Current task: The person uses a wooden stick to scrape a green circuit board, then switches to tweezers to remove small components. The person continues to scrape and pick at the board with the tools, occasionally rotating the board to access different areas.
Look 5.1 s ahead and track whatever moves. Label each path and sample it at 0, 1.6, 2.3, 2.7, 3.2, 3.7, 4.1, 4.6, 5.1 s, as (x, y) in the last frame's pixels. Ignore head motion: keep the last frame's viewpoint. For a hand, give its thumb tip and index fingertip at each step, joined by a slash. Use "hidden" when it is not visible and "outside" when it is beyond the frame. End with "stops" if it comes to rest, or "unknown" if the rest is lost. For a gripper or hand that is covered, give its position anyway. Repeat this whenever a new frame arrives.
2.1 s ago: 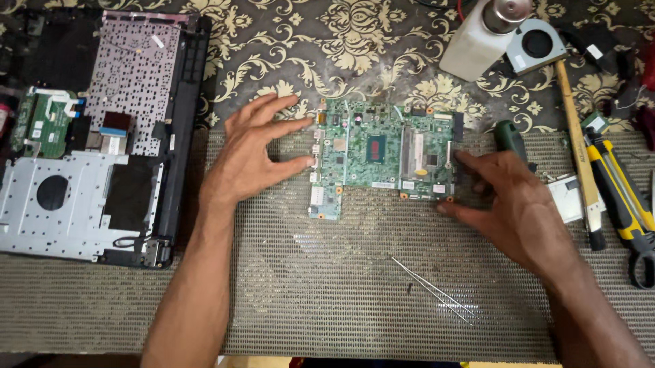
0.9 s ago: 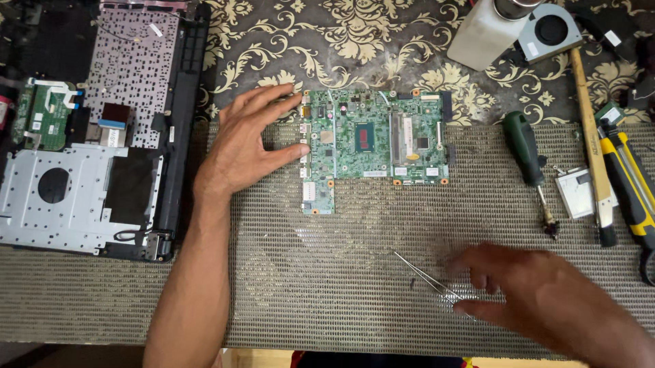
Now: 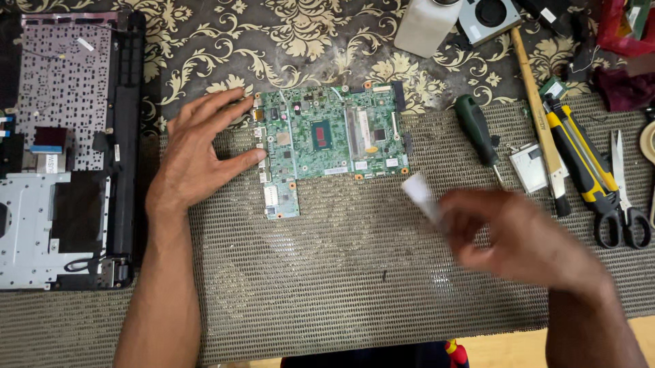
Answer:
metal tweezers: (430, 206) hidden (496, 161) (493, 161) (490, 162) (460, 135) (458, 135) (439, 168) (421, 155)
left hand: (264, 160)/(252, 99) (270, 169)/(253, 97) (269, 165)/(241, 90) stops
right hand: (455, 252)/(435, 235) (440, 154)/(435, 154) (476, 154)/(456, 123) (474, 149)/(450, 135) (451, 157)/(445, 138) (429, 132)/(419, 125) (426, 140)/(421, 124) (400, 177)/(390, 170) (397, 160)/(386, 151)

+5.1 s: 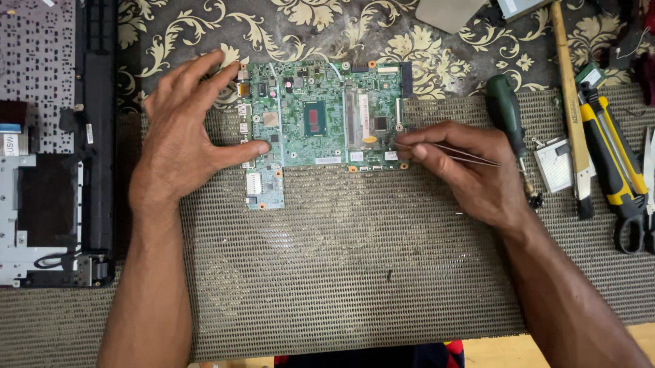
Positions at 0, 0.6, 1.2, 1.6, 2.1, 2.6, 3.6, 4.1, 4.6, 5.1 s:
metal tweezers: (442, 149) (430, 170) (418, 168) (426, 167) (421, 166) (420, 167) (420, 167) (482, 180) (460, 195) (445, 198)
left hand: (264, 153)/(237, 66) (266, 155)/(242, 69) (267, 155)/(241, 68) (266, 154)/(242, 68) (266, 153)/(241, 67) (266, 154)/(240, 67) (267, 154)/(240, 67) (264, 148)/(237, 81) (265, 143)/(242, 75) (264, 140)/(242, 76)
right hand: (413, 153)/(400, 141) (388, 170)/(396, 158) (382, 165)/(392, 164) (385, 167)/(392, 161) (384, 168)/(391, 161) (384, 170)/(392, 162) (394, 162)/(395, 159) (467, 165)/(443, 125) (425, 180)/(409, 161) (420, 181)/(409, 179)

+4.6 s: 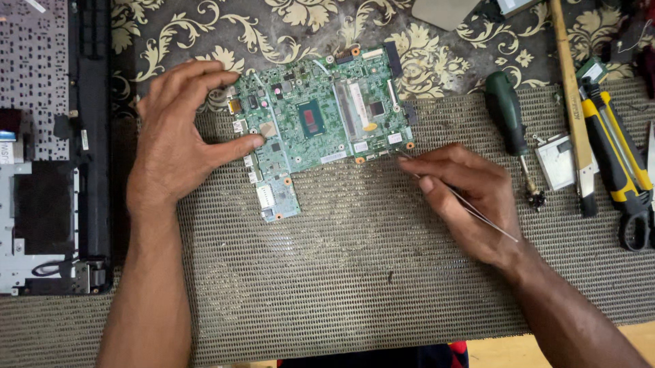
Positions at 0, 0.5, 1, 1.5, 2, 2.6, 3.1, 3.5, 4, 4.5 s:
metal tweezers: (458, 196) (443, 199) (438, 198) (434, 201) (434, 205) (433, 206) (425, 209) (425, 207) (435, 206) (432, 205)
right hand: (422, 181)/(406, 162) (418, 182)/(407, 180) (412, 180)/(400, 178) (411, 182)/(400, 180) (410, 185)/(401, 181) (409, 187)/(400, 182) (403, 192)/(393, 186) (402, 191)/(393, 185) (411, 187)/(403, 183) (408, 186)/(399, 184)

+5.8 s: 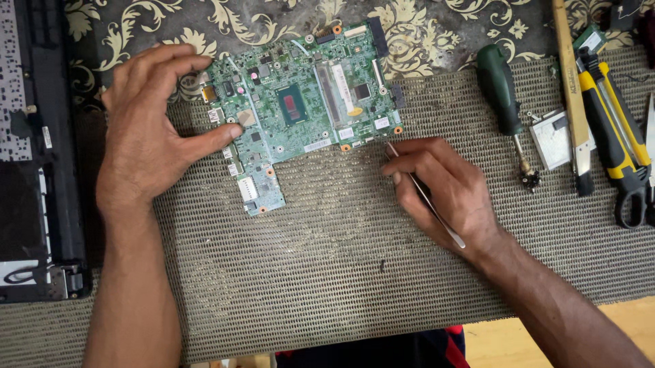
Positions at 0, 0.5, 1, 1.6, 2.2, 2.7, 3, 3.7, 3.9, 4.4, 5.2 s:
metal tweezers: (424, 193) (423, 193) (415, 197) (447, 243) (474, 226) (457, 143) (438, 121) (418, 178) (420, 181) (416, 182) (413, 185)
left hand: (239, 133)/(208, 64) (238, 133)/(208, 63) (239, 132)/(209, 63) (362, 245)/(367, 231) (246, 164)/(240, 158) (210, 111)/(179, 47) (218, 123)/(194, 68) stops
right hand: (397, 174)/(388, 170) (397, 174)/(388, 172) (393, 180)/(383, 176) (397, 246)/(393, 236) (446, 225)/(433, 225) (422, 139)/(406, 130) (413, 119)/(388, 112) (401, 174)/(387, 168) (403, 176)/(392, 170) stops

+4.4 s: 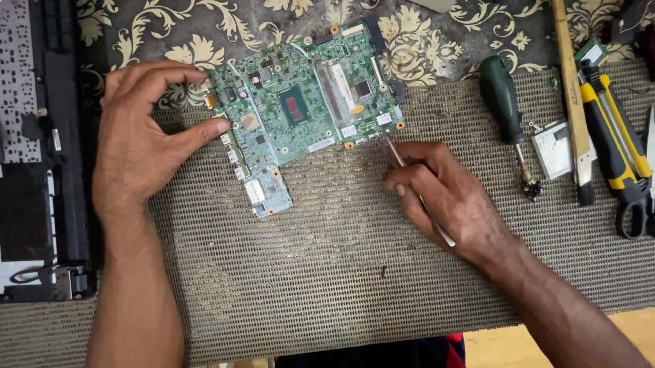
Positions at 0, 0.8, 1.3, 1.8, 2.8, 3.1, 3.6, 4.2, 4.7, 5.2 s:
metal tweezers: (419, 190) (416, 193) (446, 190) (412, 195) (395, 200) (394, 200) (397, 200) stops
right hand: (404, 186)/(395, 181) (402, 186)/(393, 182) (420, 182)/(401, 176) (395, 191)/(379, 186) (379, 188)/(376, 208) (379, 204)/(376, 195) (388, 196)/(373, 192) stops

